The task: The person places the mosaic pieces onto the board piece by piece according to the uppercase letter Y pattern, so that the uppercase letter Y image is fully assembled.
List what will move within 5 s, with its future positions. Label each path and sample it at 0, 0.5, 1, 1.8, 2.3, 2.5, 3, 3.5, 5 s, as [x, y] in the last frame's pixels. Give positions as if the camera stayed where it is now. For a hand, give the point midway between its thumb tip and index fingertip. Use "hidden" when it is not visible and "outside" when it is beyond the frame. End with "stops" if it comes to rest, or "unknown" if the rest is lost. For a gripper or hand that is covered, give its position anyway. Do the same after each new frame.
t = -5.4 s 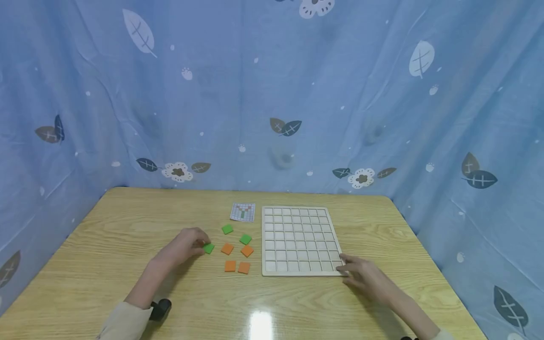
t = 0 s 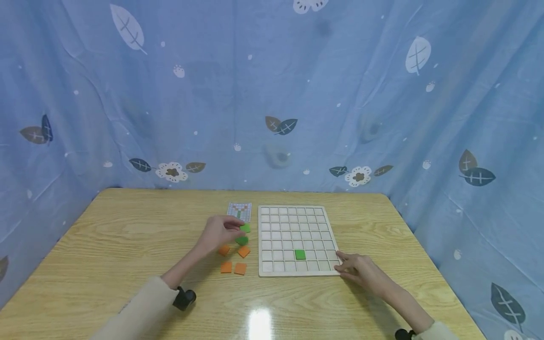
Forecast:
green square tile: [245, 228] [274, 239] [292, 244] [294, 243] [298, 244] stops
green square tile: [241, 240] [241, 240] [241, 240] [241, 240] [241, 240] [241, 240] [241, 240] hidden [262, 230]
left hand: [246, 231] [276, 242] [295, 246] [297, 245] [300, 245] [301, 245] [296, 241] [262, 241] [265, 233]

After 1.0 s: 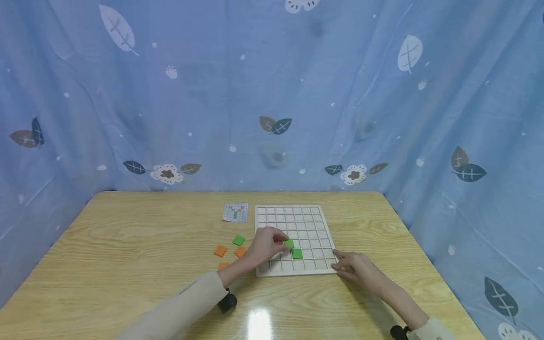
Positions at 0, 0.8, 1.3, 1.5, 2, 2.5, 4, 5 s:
green square tile: [239, 240] [239, 240] [239, 240] [239, 240] [239, 240] hidden [259, 230] [288, 232]
left hand: [292, 246] [294, 244] [297, 244] [298, 244] [292, 240] [258, 241] [261, 233] [293, 233]

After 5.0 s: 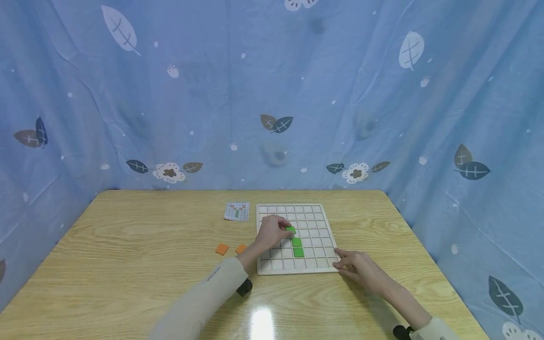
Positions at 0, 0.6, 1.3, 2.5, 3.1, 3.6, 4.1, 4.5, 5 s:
orange square tile: [225, 265] [225, 265] [225, 265] hidden [225, 265] [225, 266] [234, 253] [254, 236] [291, 216]
left hand: [294, 232] [294, 234] [300, 233] [238, 260] [230, 268] [230, 272] [239, 256] [260, 240] [295, 217]

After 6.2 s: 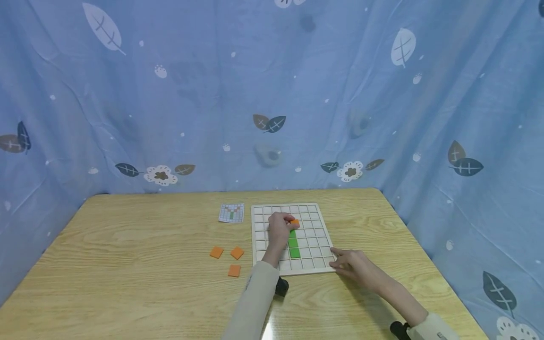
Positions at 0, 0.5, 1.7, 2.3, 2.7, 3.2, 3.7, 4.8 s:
orange square tile: [217, 252] [217, 252] [217, 252] [217, 252] [217, 250] [234, 230] [273, 219] [299, 215]
left hand: [300, 223] [303, 223] [269, 215] [222, 248] [222, 251] [238, 232] [278, 221] [302, 216]

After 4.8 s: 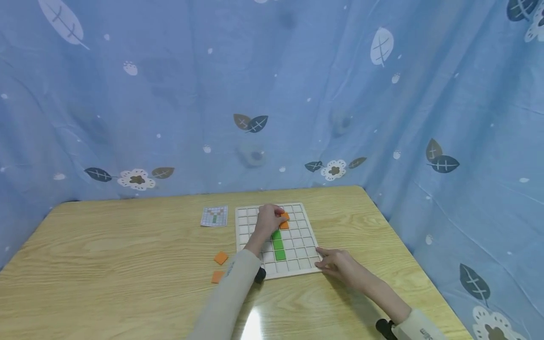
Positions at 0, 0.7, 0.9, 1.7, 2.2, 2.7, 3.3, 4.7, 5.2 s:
orange square tile: [221, 258] [221, 258] [221, 258] [221, 258] [221, 258] [220, 258] [235, 236] [258, 227] [262, 227]
left hand: [288, 217] [293, 216] [294, 216] [257, 228] [223, 260] [223, 259] [238, 240] [262, 228] [266, 227]

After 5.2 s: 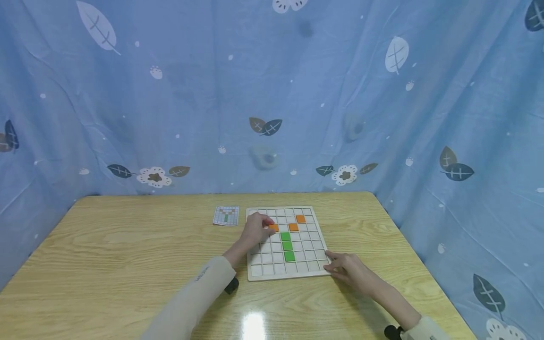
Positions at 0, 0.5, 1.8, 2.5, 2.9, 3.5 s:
orange square tile: [229, 274] [229, 274] [227, 274] [242, 235] [252, 220] [255, 220]
left hand: [276, 228] [274, 226] [232, 276] [245, 238] [255, 222] [258, 220]

